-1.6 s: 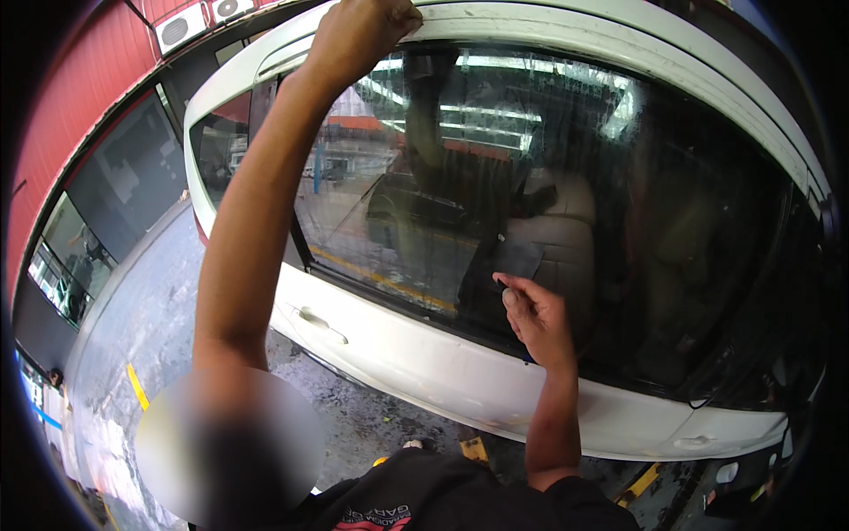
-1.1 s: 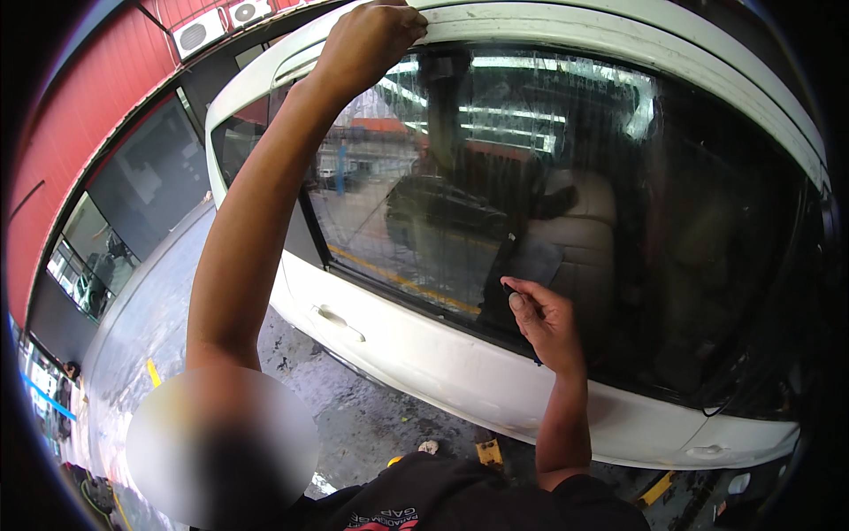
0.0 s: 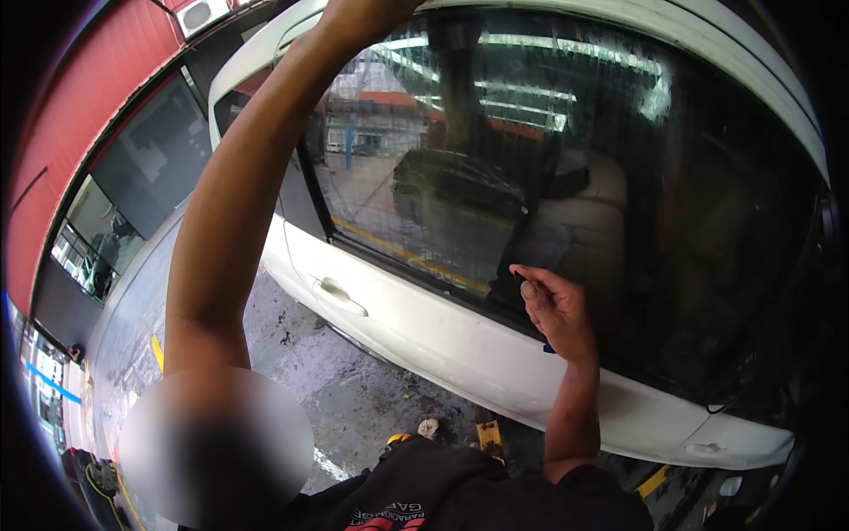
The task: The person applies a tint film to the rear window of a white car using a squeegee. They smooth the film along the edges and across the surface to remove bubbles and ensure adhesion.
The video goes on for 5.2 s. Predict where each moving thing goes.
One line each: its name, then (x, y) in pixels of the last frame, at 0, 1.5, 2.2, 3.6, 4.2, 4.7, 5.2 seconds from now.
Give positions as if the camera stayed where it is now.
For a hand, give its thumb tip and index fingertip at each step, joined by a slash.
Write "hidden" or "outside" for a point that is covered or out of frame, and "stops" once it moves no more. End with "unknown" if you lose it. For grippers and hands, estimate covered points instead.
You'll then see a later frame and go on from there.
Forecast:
small dark blue squeegee: (525, 287) outside outside outside stops
left hand: outside (305, 84)/(288, 66) (303, 84)/(286, 67) (303, 85)/(285, 68) (308, 83)/(288, 68) stops
right hand: (522, 285)/(512, 269) outside outside outside outside stops

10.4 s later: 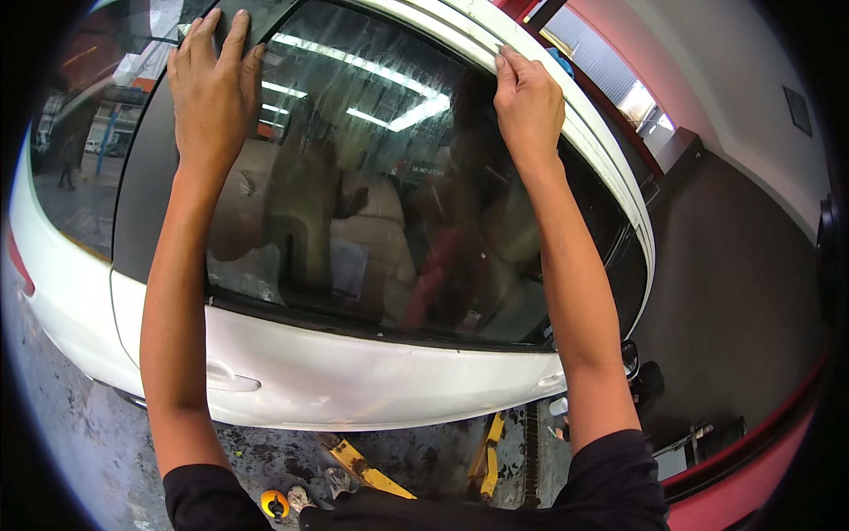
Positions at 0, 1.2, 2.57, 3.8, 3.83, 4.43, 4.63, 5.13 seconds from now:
small dark blue squeegee: (512, 69) (517, 204) (514, 70) (508, 61) (514, 69) (511, 74) (512, 74) (522, 73)
left hand: (254, 44)/(246, 8) (386, 48)/(383, 14) (469, 31)/(459, 23) (281, 11)/outside (281, 11)/outside (284, 11)/outside (278, 20)/outside (281, 21)/outside
right hand: (499, 60)/(502, 49) (518, 205)/(511, 181) (515, 69)/(507, 65) (496, 57)/(495, 54) (497, 58)/(495, 56) (497, 62)/(499, 61) (496, 55)/(498, 55) (503, 65)/(502, 58)

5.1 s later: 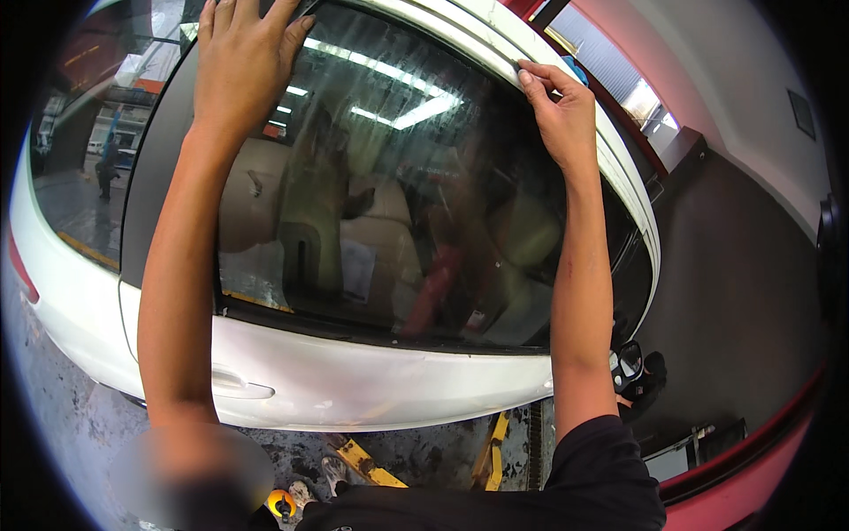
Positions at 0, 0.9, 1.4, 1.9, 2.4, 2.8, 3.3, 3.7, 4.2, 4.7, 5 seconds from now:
small dark blue squeegee: (541, 85) (532, 85) (534, 80) (526, 77) (535, 95) (554, 194) (543, 104) (522, 76) (521, 69) (521, 48) (525, 79)
left hand: (296, 25)/outside (300, 20)/outside (297, 21)/outside (294, 23)/outside (468, 70)/(478, 39) (501, 67)/(491, 45) (456, 22)/(452, 15) (330, 21)/outside (269, 34)/outside (279, 36)/outside (279, 34)/outside
right hand: (523, 76)/(521, 68) (515, 67)/(516, 60) (512, 68)/(513, 57) (506, 65)/(507, 56) (529, 104)/(547, 82) (558, 203)/(554, 180) (544, 105)/(539, 95) (526, 77)/(516, 68) (523, 67)/(510, 58) (523, 51)/(510, 37) (524, 77)/(513, 64)

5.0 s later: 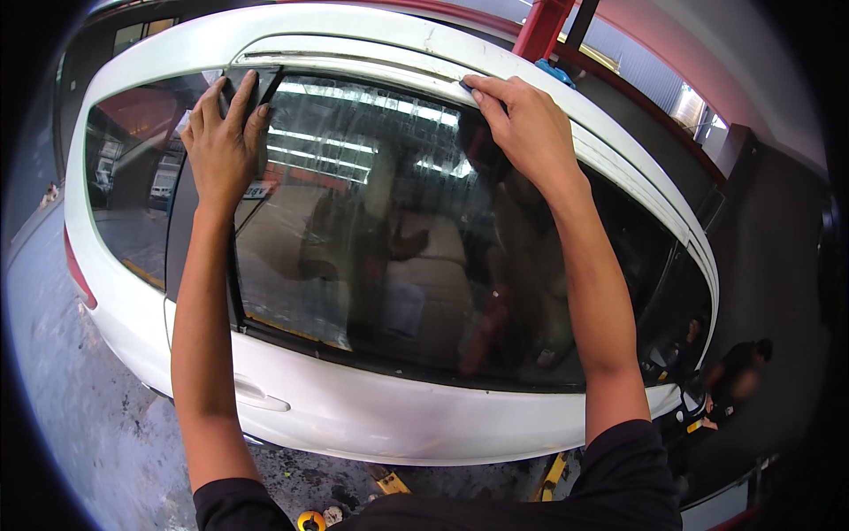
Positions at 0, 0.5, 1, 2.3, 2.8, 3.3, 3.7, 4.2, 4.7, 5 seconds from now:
small dark blue squeegee: (486, 96) (472, 77) (476, 92) (484, 94) (485, 87) (477, 93) (475, 90) (473, 91) (513, 161) (507, 274)
left hand: (261, 108)/(254, 74) (260, 109)/(254, 74) (258, 111)/(250, 75) (260, 111)/(253, 75) (259, 109)/(252, 74) (265, 114)/(254, 78) (259, 115)/(246, 79) (261, 113)/(249, 79) (433, 84)/(434, 64) (436, 77)/(432, 70)
right hand: (479, 94)/(472, 84) (465, 77)/(460, 65) (463, 90)/(455, 77) (466, 90)/(463, 81) (462, 84)/(462, 73) (459, 85)/(463, 73) (457, 81)/(461, 69) (456, 81)/(462, 68) (506, 172)/(507, 146) (500, 285)/(493, 254)

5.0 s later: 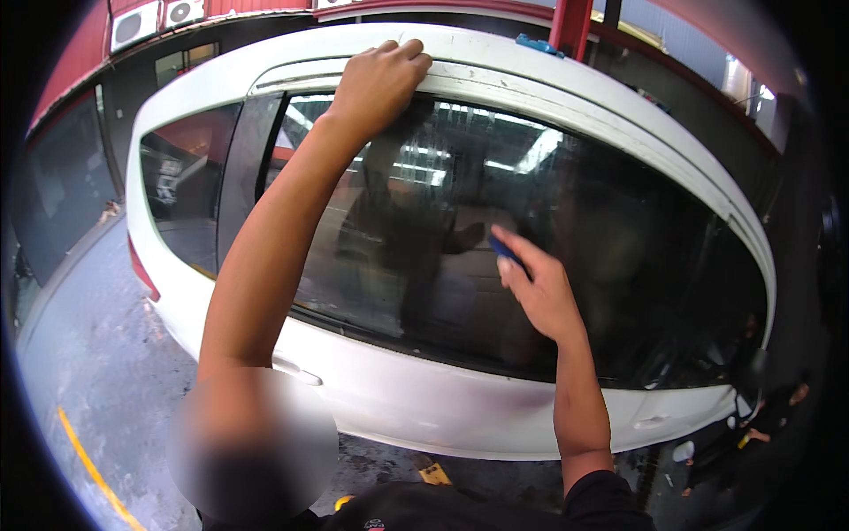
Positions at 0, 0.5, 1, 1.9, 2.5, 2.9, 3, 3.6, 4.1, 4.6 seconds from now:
small dark blue squeegee: (507, 251) (484, 302) (502, 320) (488, 324) (484, 331) (486, 331) (485, 330) (468, 337) stops
left hand: (417, 73)/(413, 68) (389, 67)/(384, 62) (363, 50)/(356, 52) (395, 64)/(390, 57) (394, 64)/(386, 62) (375, 61)/(367, 56) (382, 68)/(375, 61) (389, 66)/(383, 67) (384, 64)/(375, 69) (384, 60)/(370, 52)
right hand: (497, 262)/(493, 232) (485, 316)/(473, 288) (508, 328)/(486, 296) (485, 340)/(469, 313) (482, 345)/(469, 316) (483, 345)/(470, 317) (483, 345)/(469, 317) (467, 350)/(452, 321) stops

